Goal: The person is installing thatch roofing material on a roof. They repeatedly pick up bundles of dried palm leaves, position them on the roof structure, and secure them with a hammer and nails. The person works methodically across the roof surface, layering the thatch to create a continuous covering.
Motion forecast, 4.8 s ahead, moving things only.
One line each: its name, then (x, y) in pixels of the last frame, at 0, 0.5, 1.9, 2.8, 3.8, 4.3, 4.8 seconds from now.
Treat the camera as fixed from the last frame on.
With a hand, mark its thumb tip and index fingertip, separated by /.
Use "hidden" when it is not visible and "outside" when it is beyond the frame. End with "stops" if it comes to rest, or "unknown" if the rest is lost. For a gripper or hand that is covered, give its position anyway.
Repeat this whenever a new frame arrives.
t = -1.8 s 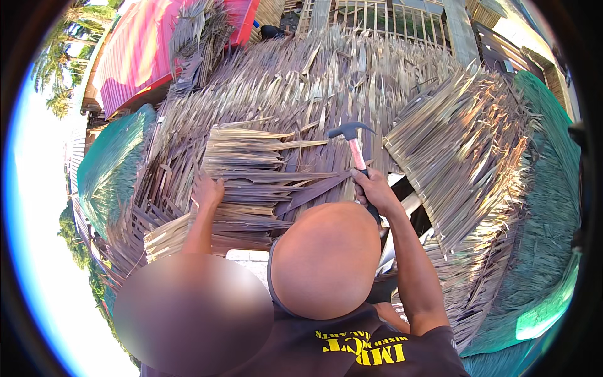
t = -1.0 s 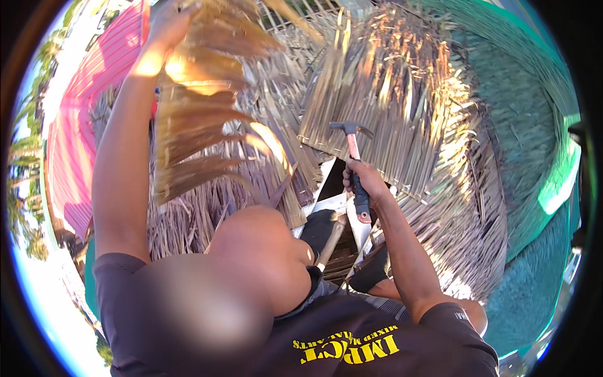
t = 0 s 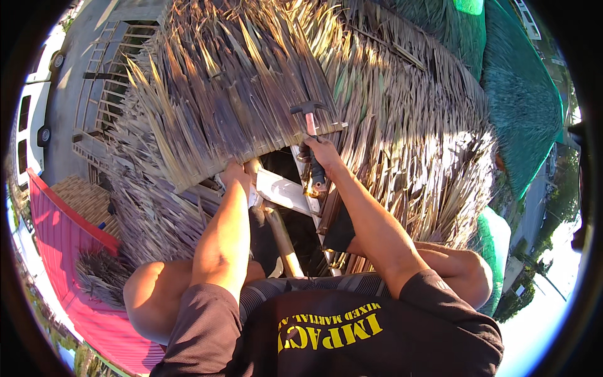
claw hammer with pink and black handle: (312, 130) (303, 121) (316, 140) (316, 154) (318, 144) (255, 130) (236, 153)
dried palm thatch panel: (236, 104) (232, 106) (236, 113) (236, 111) (239, 107) (214, 109) (214, 109)
left hand: (230, 156)/(236, 156) (281, 147)/(280, 141) (293, 145)/(289, 138) (284, 147)/(285, 160) (281, 138)/(282, 142) (232, 149)/(231, 139) (211, 186)/(204, 179)
right hand: (306, 136)/(302, 144) (298, 124)/(294, 132) (315, 157)/(325, 167) (314, 169)/(323, 174) (316, 156)/(320, 165) (258, 115)/(248, 130) (232, 145)/(229, 158)

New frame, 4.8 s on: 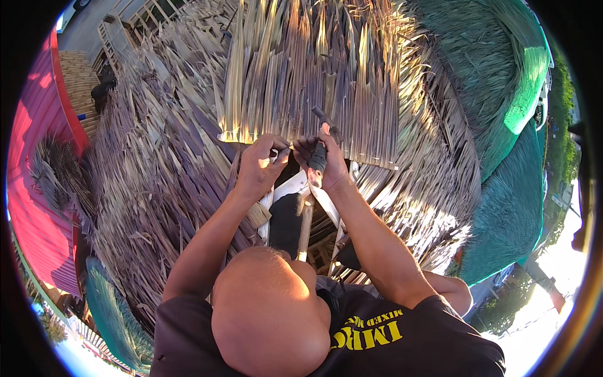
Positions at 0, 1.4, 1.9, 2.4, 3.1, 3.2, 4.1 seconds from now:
claw hammer with pink and black handle: (322, 139) (301, 139) (293, 154) (278, 95) (141, 166) (147, 197) (162, 302)
left hand: (284, 156)/(284, 145) (267, 144)/(269, 134) (264, 142)/(267, 128) (267, 129)/(263, 115) (166, 320)/(161, 317) (180, 344)/(176, 344) (189, 353)/(184, 352)
right hand: (322, 130)/(313, 140) (299, 161)/(306, 161) (293, 167)/(306, 172) (286, 85)/(279, 101) (161, 172)/(178, 164) (167, 198)/(182, 182) (171, 292)/(157, 277)

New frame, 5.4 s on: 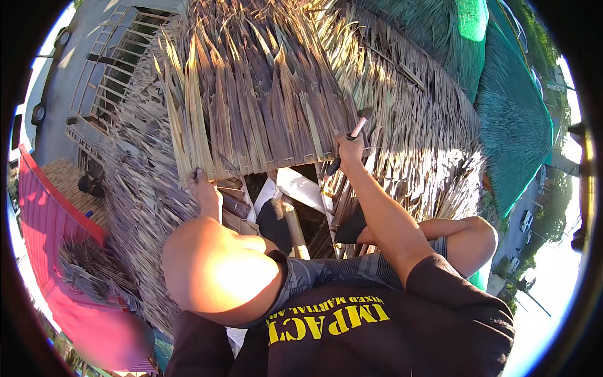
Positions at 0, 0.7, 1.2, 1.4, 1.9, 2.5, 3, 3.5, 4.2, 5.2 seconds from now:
claw hammer with pink and black handle: (355, 132) (337, 139) (329, 137) (330, 138) (328, 170) (332, 154) (367, 147) (298, 106) (223, 352) (104, 327)
left hand: (195, 162)/(192, 161) (197, 182)/(194, 179) (288, 161)/(287, 154) (312, 157)/(309, 152) (313, 157)/(309, 153) (302, 155)/(303, 141) (300, 155)/(300, 140) (172, 112)/(181, 95) (265, 308)/(263, 302) (159, 314)/(90, 256)
right hand: (336, 131)/(346, 133) (323, 152)/(338, 145) (319, 152)/(333, 143) (322, 150)/(335, 142) (330, 189)/(336, 187) (331, 174)/(337, 175) (346, 170)/(348, 169) (315, 137)/(319, 123) (242, 344)/(229, 334) (153, 353)/(160, 325)

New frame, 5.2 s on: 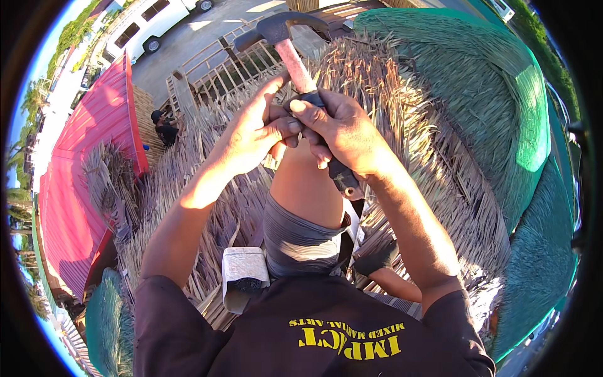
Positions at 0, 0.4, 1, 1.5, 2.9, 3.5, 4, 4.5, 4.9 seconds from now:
claw hammer with pink and black handle: (301, 80) (360, 90) (339, 183) (329, 192) (322, 197) (317, 172) (318, 193) (370, 180) (402, 164)
dried palm thatch panel: (363, 90) (363, 90) (332, 130) (329, 140) (335, 152) stops
left hand: (293, 121)/(292, 79) (336, 109)/(343, 86) (287, 165)/(285, 166) (283, 175)/(282, 174) (306, 191)/(305, 186) (298, 188)/(303, 174) (296, 189)/(303, 176) (356, 191)/(357, 182) (380, 171)/(383, 168)
right hand: (296, 108)/(295, 118) (346, 100)/(346, 116) (337, 198)/(346, 200) (332, 206)/(340, 203) (326, 203)/(333, 200) (320, 191)/(328, 187) (322, 202)/(329, 198) (359, 188)/(359, 198) (393, 167)/(389, 179)

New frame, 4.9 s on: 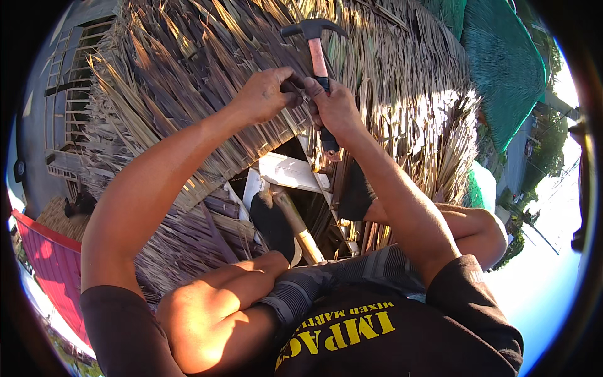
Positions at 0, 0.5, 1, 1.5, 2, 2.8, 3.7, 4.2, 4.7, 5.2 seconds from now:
claw hammer with pink and black handle: (319, 68) (331, 129) (334, 145) (321, 86) (188, 88) outside outside outside outside outside
dried palm thatch panel: hidden hidden hidden hidden hidden (320, 356) (320, 356) (320, 356) (321, 350) outside
left hand: (293, 100)/(292, 89) (301, 127)/(293, 121) (289, 124)/(288, 113) (229, 79)/(232, 68) (153, 206)/(149, 193) (333, 338)/(323, 335) outside outside (318, 364)/(316, 365) outside
right hand: (308, 85)/(313, 103) (337, 152)/(343, 155) (330, 156)/(339, 157) (330, 108)/(341, 109) (233, 90)/(239, 62) outside outside outside outside outside

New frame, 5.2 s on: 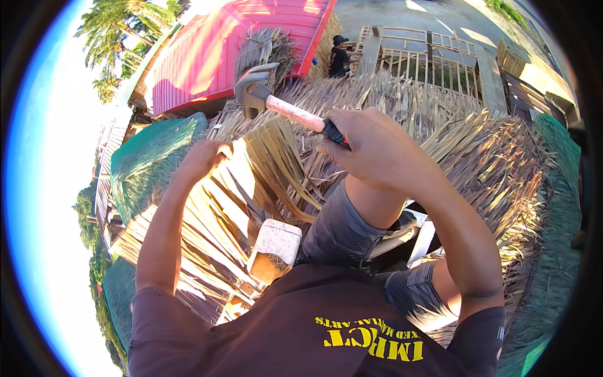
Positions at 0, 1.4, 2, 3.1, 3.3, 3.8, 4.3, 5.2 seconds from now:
claw hammer with pink and black handle: (296, 114) (441, 279) (435, 273) (437, 275) (447, 267) (433, 264) (510, 182) (420, 218)
dried palm thatch panel: (240, 198) (449, 203) (452, 208) (448, 206) (452, 204) (450, 202) stops
left hand: (227, 159)/(230, 154) (416, 202)/(415, 199) (436, 241)/(437, 238) (430, 244)/(440, 242) (428, 242)/(441, 240) (424, 242)/(441, 238) (492, 186)/(491, 184) (416, 190)/(418, 187)
right hand: (326, 147)/(344, 136) (431, 285)/(431, 291) (424, 281)/(425, 286) (432, 274)/(433, 279) (434, 274)/(437, 278) (423, 275)/(425, 279) (496, 179)/(493, 189) (411, 229)/(415, 235)

